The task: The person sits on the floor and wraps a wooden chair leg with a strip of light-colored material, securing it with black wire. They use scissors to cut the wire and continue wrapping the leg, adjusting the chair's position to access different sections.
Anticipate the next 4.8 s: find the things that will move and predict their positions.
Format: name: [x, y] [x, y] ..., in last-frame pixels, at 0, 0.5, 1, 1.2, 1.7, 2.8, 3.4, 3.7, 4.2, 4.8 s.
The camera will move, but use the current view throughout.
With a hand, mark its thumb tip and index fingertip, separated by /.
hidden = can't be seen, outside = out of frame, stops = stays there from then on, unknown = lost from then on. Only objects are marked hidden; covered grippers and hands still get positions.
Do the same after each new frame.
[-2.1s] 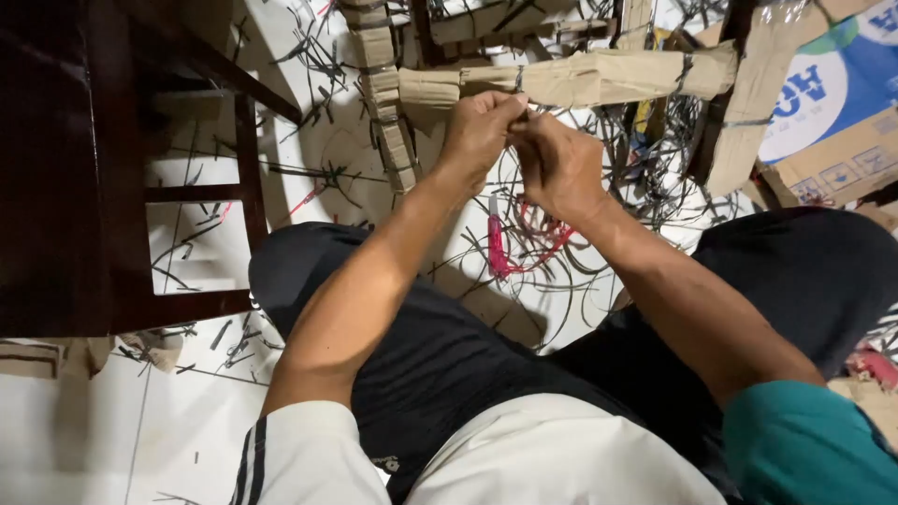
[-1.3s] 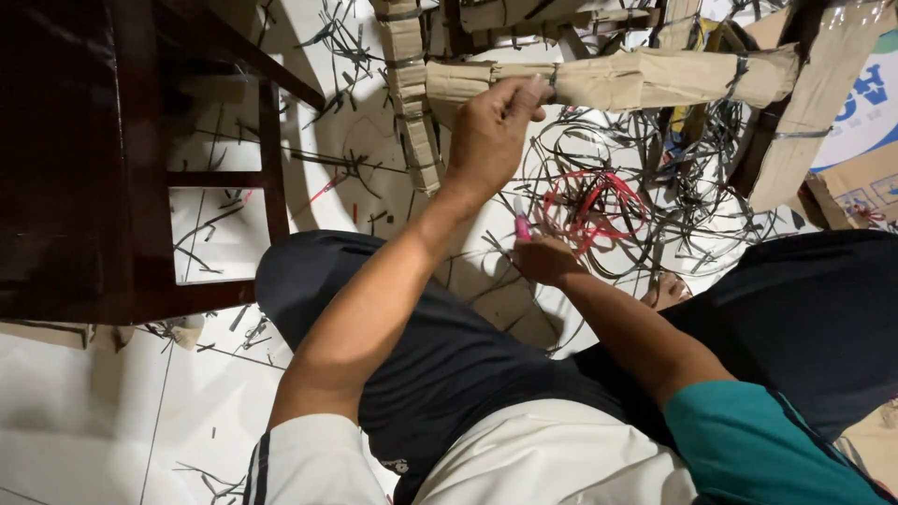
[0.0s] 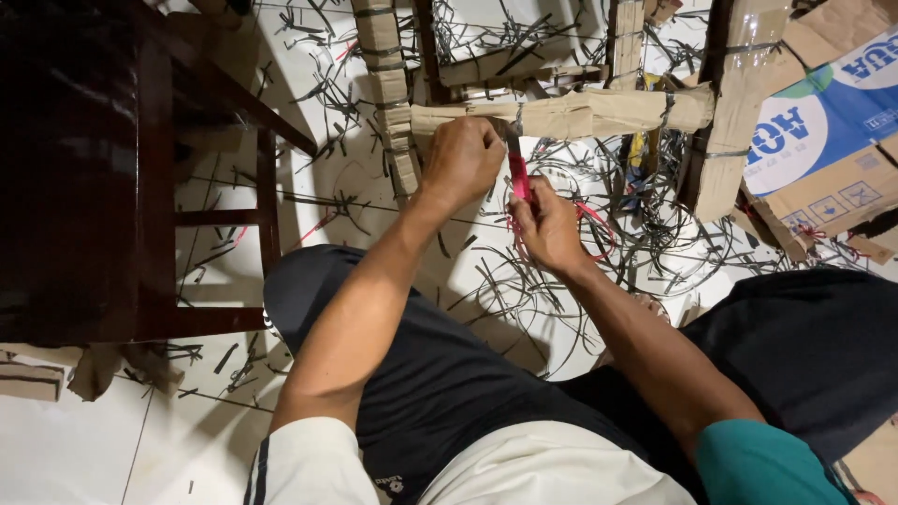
pink utility knife: [518, 171] [491, 212] [509, 269] stops
black tying strip: [505, 132] [438, 198] [444, 137] [463, 138] [487, 158] [463, 144] [467, 148] [468, 131] [465, 128] [451, 146]
left hand: [496, 151]/[497, 160] [476, 124]/[482, 109] [440, 96]/[437, 89] [462, 108]/[460, 104] [451, 157]/[466, 107] [443, 143]/[453, 115] [450, 137]/[453, 119] [457, 139]/[453, 98] [449, 107]/[457, 69] [438, 128]/[439, 129]
right hand: [509, 203]/[513, 199] [494, 233]/[498, 235] [518, 236]/[509, 215] [468, 185]/[471, 150] [474, 191]/[475, 186] [473, 150]/[473, 145] [466, 134]/[471, 132] [467, 145]/[463, 143] [462, 148]/[467, 145] [463, 153]/[469, 157]

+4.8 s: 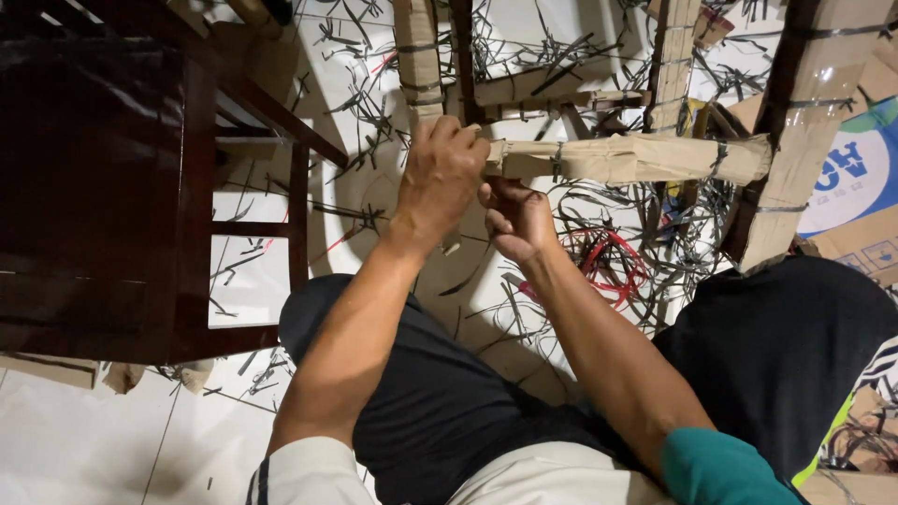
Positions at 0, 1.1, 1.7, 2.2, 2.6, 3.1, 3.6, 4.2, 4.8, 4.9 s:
black tying strip: [487, 175] [476, 150] [479, 156] [480, 158] [480, 163] [503, 161] [504, 154] [474, 168] [468, 154] [472, 147]
left hand: [475, 160]/[477, 161] [468, 145]/[458, 147] [465, 164]/[453, 159] [465, 169]/[464, 158] [471, 181]/[467, 155] [479, 128]/[473, 133] [495, 129]/[483, 132] [476, 124]/[462, 144] [476, 149]/[463, 161] [479, 149]/[465, 157]
right hand: [497, 181]/[503, 185] [484, 161]/[479, 162] [485, 158]/[489, 188] [484, 164]/[495, 185] [486, 168]/[480, 177] [502, 181]/[490, 191] [484, 172]/[499, 157] [469, 203]/[458, 205] [464, 150]/[477, 173] [473, 143]/[485, 160]

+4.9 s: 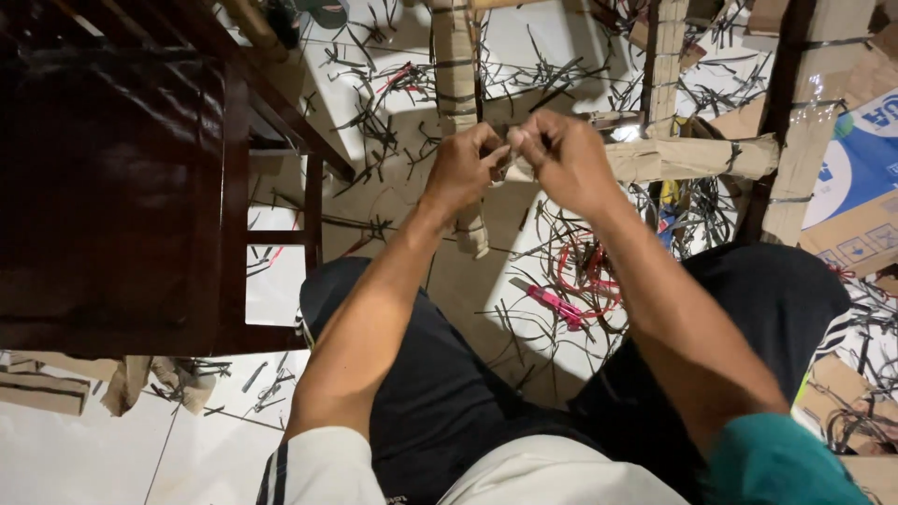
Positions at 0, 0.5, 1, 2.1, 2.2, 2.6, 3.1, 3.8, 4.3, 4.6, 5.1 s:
black tying strip: [508, 149] [519, 142] [523, 135] [527, 148] [530, 149] [522, 154] [514, 150] [509, 167] [507, 162] [520, 138] [515, 155]
left hand: [512, 151]/[498, 159] [507, 156]/[519, 161] [513, 138]/[512, 169] [506, 151]/[525, 146] [514, 145]/[528, 145] [512, 147]/[515, 154] [501, 145]/[503, 149] [485, 136]/[488, 144] [513, 126]/[514, 139] [512, 110]/[512, 134] [513, 155]/[522, 142]
right hand: [512, 144]/[522, 160] [521, 105]/[532, 131] [552, 99]/[555, 93] [525, 151]/[512, 145] [522, 158]/[511, 153] [522, 163]/[513, 163] [519, 158]/[523, 165] [523, 201]/[527, 209] [508, 194]/[511, 210] [516, 200]/[513, 208] [517, 175]/[519, 189]

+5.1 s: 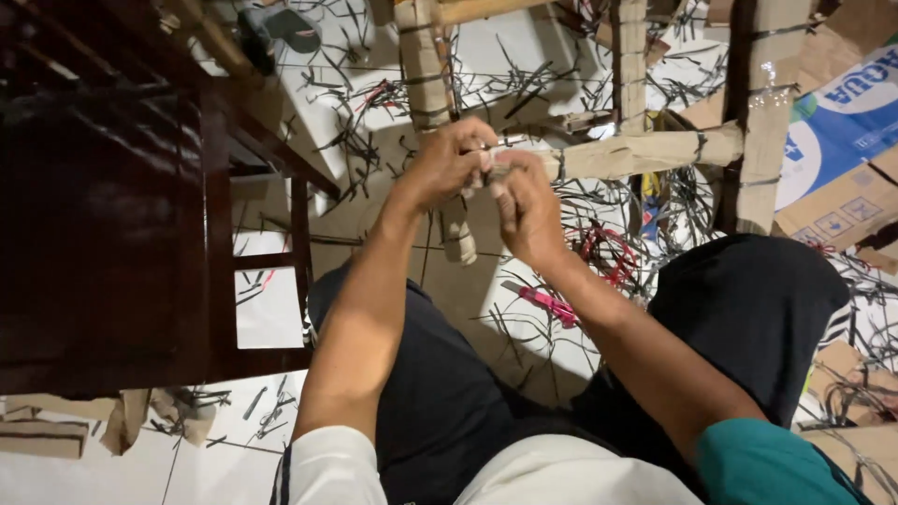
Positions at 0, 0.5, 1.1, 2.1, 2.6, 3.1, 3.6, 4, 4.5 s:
black tying strip: [491, 161] [492, 156] [485, 167] [488, 167] [491, 171] [491, 171] [493, 182] [482, 197] [480, 179]
left hand: [489, 162]/[497, 148] [491, 166]/[490, 169] [483, 169]/[476, 137] [481, 162]/[483, 159] [484, 177]/[476, 174] [474, 162]/[467, 167] [470, 162]/[469, 166] [478, 193]/[464, 214] [485, 197]/[484, 201]
right hand: [494, 180]/[498, 193] [497, 157]/[502, 156] [493, 170]/[491, 172] [493, 172]/[489, 173] [496, 169]/[491, 172] [497, 186]/[495, 196] [502, 231]/[502, 225] [472, 288]/[472, 285] [516, 274]/[523, 261]

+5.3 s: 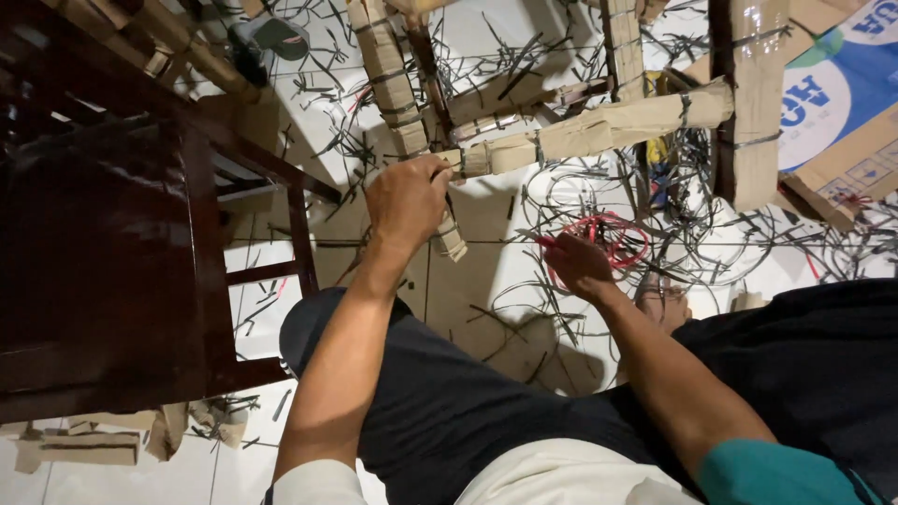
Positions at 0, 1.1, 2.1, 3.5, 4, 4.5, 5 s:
pink utility knife: [549, 243] [473, 208] [635, 244] outside [830, 201] [738, 242] [738, 242]
red plastic string: [606, 245] [606, 245] [606, 245] [642, 254] [629, 259] [611, 263] [611, 263]
left hand: [449, 174]/[449, 168] [460, 162]/[464, 169] [435, 126]/[408, 112] [446, 111]/[408, 126] [441, 110]/[406, 127] [420, 103]/[385, 124] [442, 114]/[420, 157]
right hand: [541, 251]/[543, 254] [466, 201]/[461, 216] [610, 229]/[616, 223] outside/[896, 190] [826, 229]/[817, 229] [815, 62]/[799, 59] [799, 37]/[782, 78]

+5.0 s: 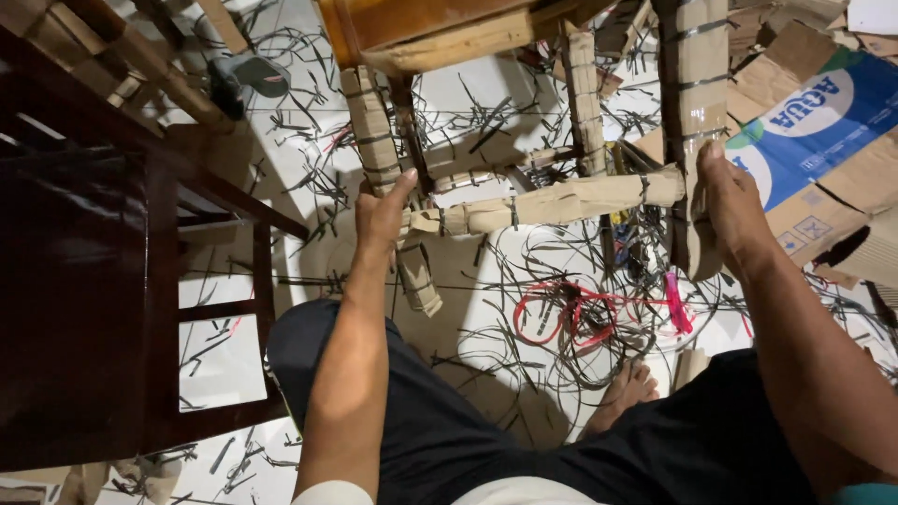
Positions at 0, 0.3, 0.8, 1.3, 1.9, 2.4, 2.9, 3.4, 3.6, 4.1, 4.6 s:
cardboard-wrapped wooden chair: [556, 203] [554, 207] [564, 234] [570, 277] [571, 304] [562, 248] [561, 226] [562, 210] [563, 203] [562, 206] [580, 185]
left hand: [413, 173]/[389, 211] [402, 145]/[400, 157] [402, 192]/[393, 196] [409, 222]/[393, 211] [416, 258]/[392, 238] [396, 213]/[387, 203] [403, 190]/[392, 188] [404, 174]/[391, 170] [407, 170]/[392, 168] [364, 166]/[376, 155] [390, 162]/[417, 192]
right hand: [716, 144]/[707, 171] [715, 146]/[707, 200] [746, 189]/[714, 235] [732, 247]/[694, 276] [731, 267]/[710, 274] [733, 216]/[689, 245] [733, 192]/[693, 230] [731, 168]/[695, 205] [725, 163]/[690, 198] [700, 174]/[711, 187] [723, 168]/[725, 168]

